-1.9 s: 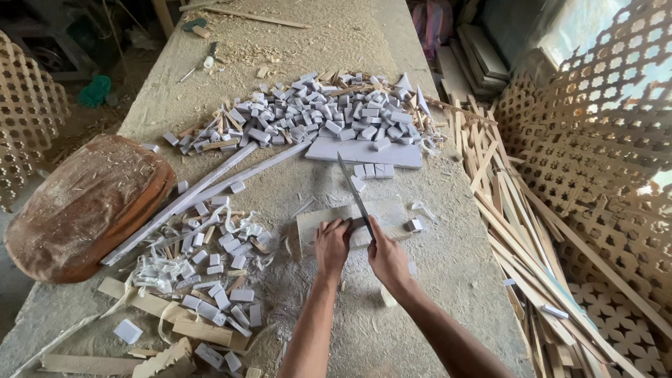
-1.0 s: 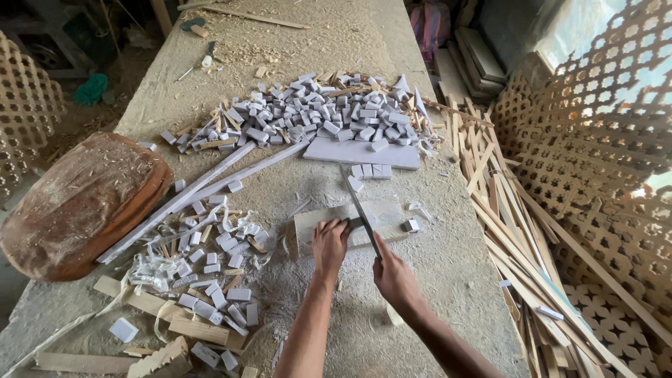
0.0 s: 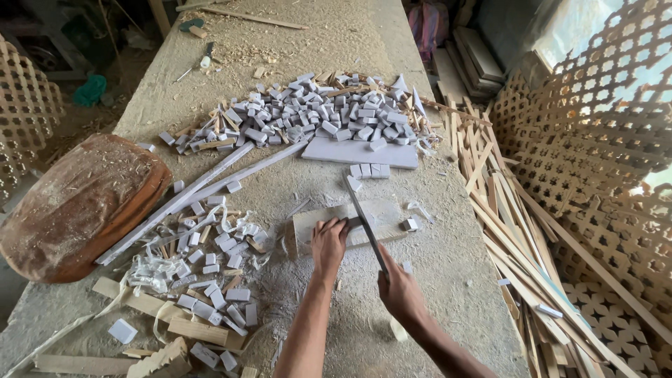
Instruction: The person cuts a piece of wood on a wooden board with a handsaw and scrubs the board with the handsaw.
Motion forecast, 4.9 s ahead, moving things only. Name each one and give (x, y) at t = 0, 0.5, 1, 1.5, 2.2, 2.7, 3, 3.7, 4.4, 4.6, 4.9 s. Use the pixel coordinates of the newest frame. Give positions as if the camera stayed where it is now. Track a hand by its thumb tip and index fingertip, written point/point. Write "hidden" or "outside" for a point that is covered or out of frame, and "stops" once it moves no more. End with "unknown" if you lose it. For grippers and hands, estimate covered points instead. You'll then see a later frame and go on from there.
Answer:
long narrow metal file-like handsaw: (366, 226) (361, 213) (368, 216) (359, 206) (356, 199) (365, 222) (358, 197) (357, 199) (361, 200) (362, 203) (373, 225)
right hand: (384, 275)/(378, 247) (375, 263)/(379, 232) (386, 271)/(391, 244) (377, 259)/(376, 233) (372, 249)/(369, 224) (383, 270)/(382, 244) (375, 247)/(370, 221) (375, 252)/(370, 224) (379, 246)/(376, 223) (379, 253)/(375, 226) (390, 280)/(388, 253)

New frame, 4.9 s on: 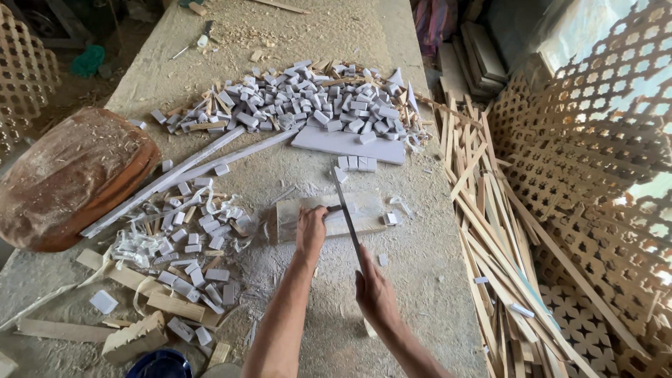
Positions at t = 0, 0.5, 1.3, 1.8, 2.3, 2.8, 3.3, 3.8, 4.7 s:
right hand: (360, 270)/(360, 245) (353, 264)/(355, 234) (361, 284)/(366, 257) (348, 248)/(350, 224) (355, 260)/(355, 235) (353, 258)/(355, 232) stops

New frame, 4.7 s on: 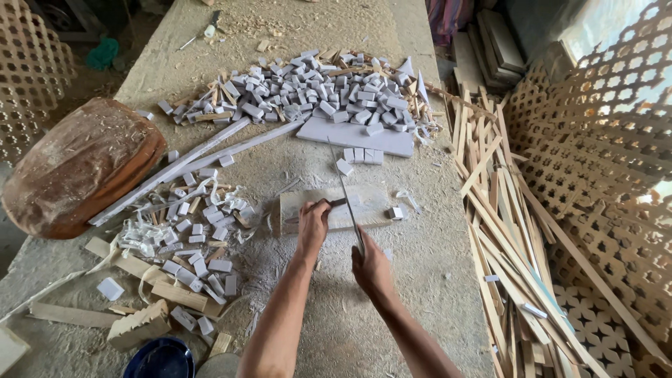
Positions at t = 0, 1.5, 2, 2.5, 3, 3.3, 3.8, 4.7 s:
long narrow metal file-like handsaw: (346, 197) (356, 219) (362, 211) (350, 208) (348, 207) (351, 212) (350, 207) (349, 202)
small flat dark strip: (335, 203) (335, 203) (333, 216) (337, 210) stops
left hand: (329, 211)/(333, 213) (333, 211)/(332, 207) (334, 225)/(334, 211) (337, 218)/(339, 217) stops
right hand: (356, 248)/(358, 226) (370, 280)/(373, 257) (371, 268)/(382, 246) (359, 259)/(361, 240) (358, 256)/(360, 237) (360, 262)/(362, 244) (358, 252)/(360, 234) (357, 249)/(359, 228)

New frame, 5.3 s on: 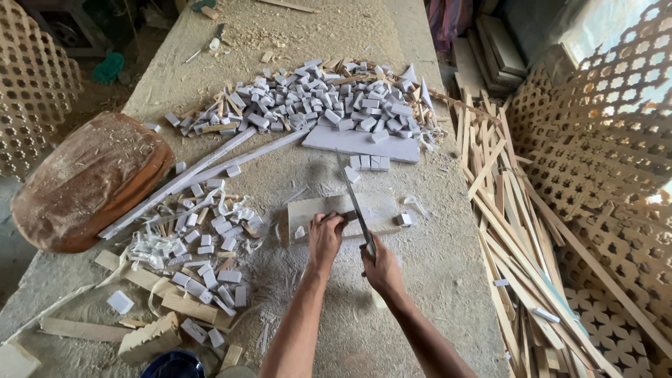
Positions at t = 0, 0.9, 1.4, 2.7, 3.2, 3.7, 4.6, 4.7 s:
long narrow metal file-like handsaw: (356, 207) (355, 201) (366, 230) (352, 201) (365, 227) (352, 198) stops
right hand: (364, 253)/(364, 234) (364, 245)/(368, 228) (378, 276)/(379, 256) (364, 251)/(365, 232) (377, 275)/(377, 254) (364, 244)/(366, 224) (363, 246)/(362, 228) (362, 245)/(360, 227)

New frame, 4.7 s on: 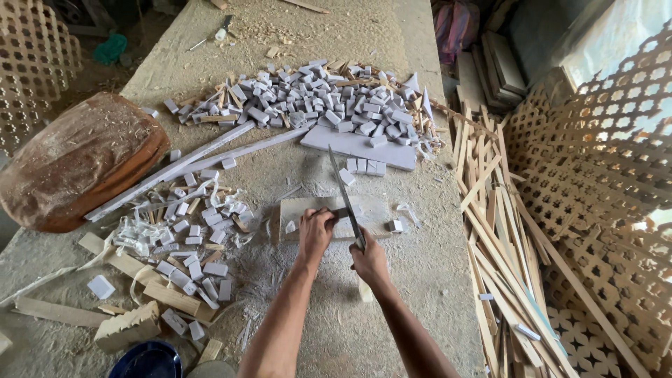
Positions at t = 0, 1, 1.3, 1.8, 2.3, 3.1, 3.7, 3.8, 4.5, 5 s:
long narrow metal file-like handsaw: (346, 200) (351, 215) (353, 222) (349, 205) (359, 239) (355, 221) (349, 204) (348, 204) (352, 218) (353, 223)
left hand: (334, 223)/(335, 221) (339, 222)/(335, 215) (338, 222)/(336, 216) (339, 223)/(335, 217) (337, 224)/(331, 209) (333, 216)/(333, 217) (340, 228)/(334, 214) (342, 230)/(337, 212) (341, 237)/(337, 213) (344, 235)/(336, 213)
right hand: (353, 248)/(353, 230) (360, 263)/(363, 243) (361, 270)/(365, 251) (357, 256)/(360, 233) (366, 288)/(372, 267) (358, 269)/(366, 249) (349, 253)/(354, 236) (349, 254)/(355, 236) (355, 268)/(358, 252) (354, 268)/(358, 249)

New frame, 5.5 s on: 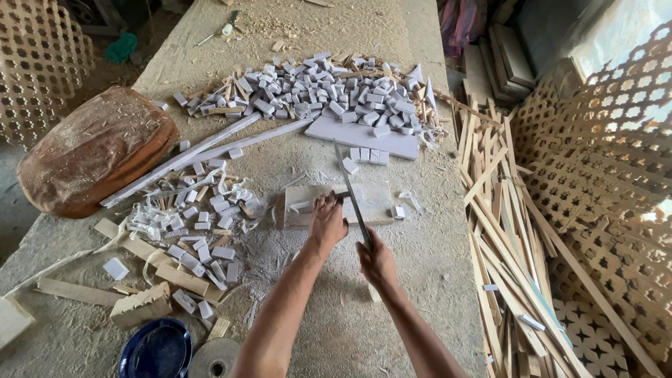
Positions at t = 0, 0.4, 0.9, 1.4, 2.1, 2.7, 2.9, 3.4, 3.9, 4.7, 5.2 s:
long narrow metal file-like handsaw: (353, 198) (353, 201) (354, 202) (355, 204) (348, 187) (357, 218) (353, 199) (356, 214) (351, 199) (363, 225) (368, 217)
right hand: (359, 246)/(363, 231) (356, 250)/(360, 232) (359, 253)/(364, 238) (357, 254)/(360, 237) (351, 229)/(357, 213) (361, 266)/(370, 246) (355, 248)/(359, 233) (362, 267)/(367, 245) (358, 247)/(360, 230) (376, 278)/(381, 257) (378, 269)/(383, 250)

